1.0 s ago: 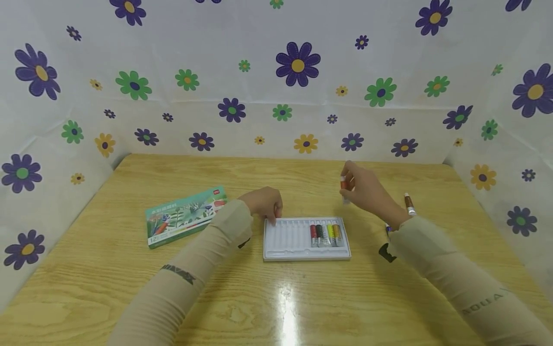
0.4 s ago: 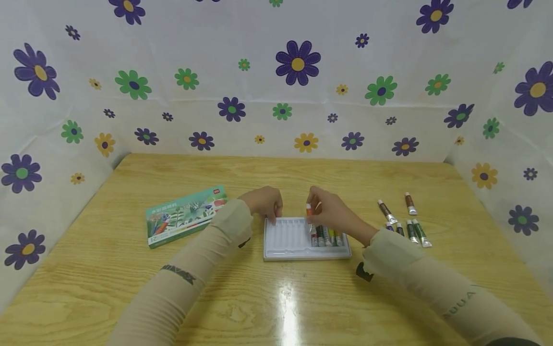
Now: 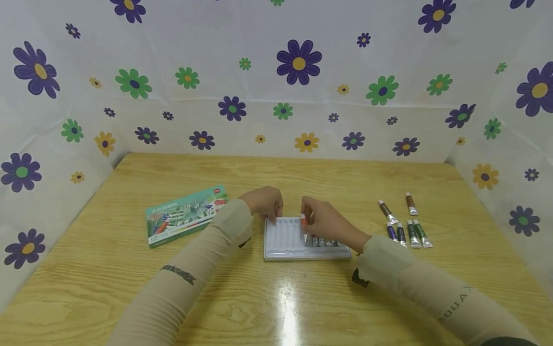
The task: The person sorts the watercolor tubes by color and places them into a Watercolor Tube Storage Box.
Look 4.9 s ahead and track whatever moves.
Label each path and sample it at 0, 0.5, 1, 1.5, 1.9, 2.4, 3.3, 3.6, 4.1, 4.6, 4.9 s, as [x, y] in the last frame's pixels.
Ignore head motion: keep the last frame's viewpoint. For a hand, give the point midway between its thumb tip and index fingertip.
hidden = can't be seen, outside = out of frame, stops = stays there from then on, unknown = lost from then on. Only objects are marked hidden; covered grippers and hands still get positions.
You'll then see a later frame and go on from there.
orange-red paint tube: [304, 226] [306, 232] [308, 234] stops
dark brown paint tube: [387, 211] [387, 211] [387, 211] [387, 211] [387, 211] [387, 211] [387, 211] [388, 212] [383, 213] [366, 207] [330, 210]
right hand: [292, 220] [293, 224] [296, 223] [297, 229] [298, 228] [298, 229] [362, 206] [370, 209] [366, 210] [351, 207] [317, 209]

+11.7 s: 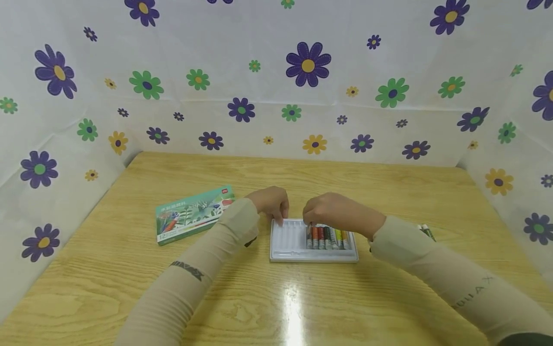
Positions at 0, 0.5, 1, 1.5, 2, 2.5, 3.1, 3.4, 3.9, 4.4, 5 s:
reddish-brown paint tube: [309, 226] [300, 237] stops
violet-blue paint tube: [400, 240] [400, 240] [400, 240] [400, 240] [400, 240] [400, 240] [400, 240] [400, 240] [400, 240] [401, 241] [387, 239]
right hand: [301, 222] [293, 231] [292, 234] [293, 230] [295, 228] [293, 229] [299, 225] [328, 213] [372, 220] [383, 232] [372, 230]

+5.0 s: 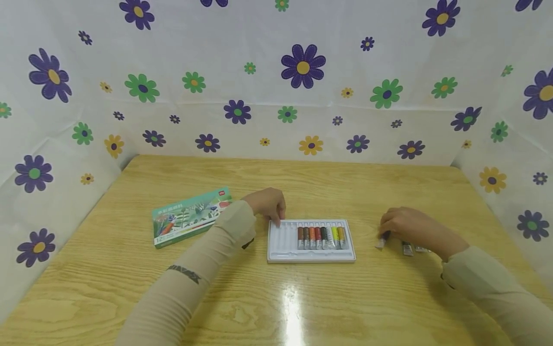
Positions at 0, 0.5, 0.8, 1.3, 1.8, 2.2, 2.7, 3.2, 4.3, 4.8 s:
violet-blue paint tube: [384, 238] [383, 240] [382, 238] [337, 218] [311, 230] [291, 238] stops
right hand: [369, 230] [366, 235] [367, 232] [327, 218] unknown

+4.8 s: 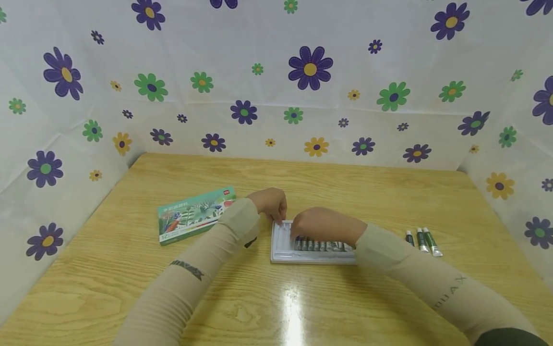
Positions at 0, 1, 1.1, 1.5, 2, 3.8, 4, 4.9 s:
dark navy paint tube: [410, 238] [410, 238] [410, 238] [412, 246] [409, 246] [293, 229] [289, 233] [291, 240]
right hand: [288, 233] [384, 233] [387, 234] [390, 238] [389, 238] [288, 222] [283, 225] [285, 230]

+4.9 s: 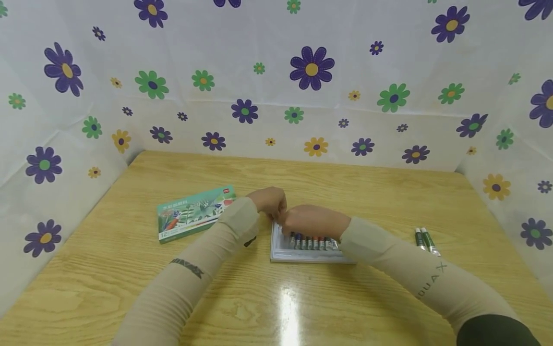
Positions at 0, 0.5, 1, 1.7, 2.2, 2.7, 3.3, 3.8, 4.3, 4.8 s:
right hand: [285, 229] [283, 233] [283, 228] [284, 225] [284, 225] [296, 222] [364, 209] [410, 224] [412, 229] [407, 231]

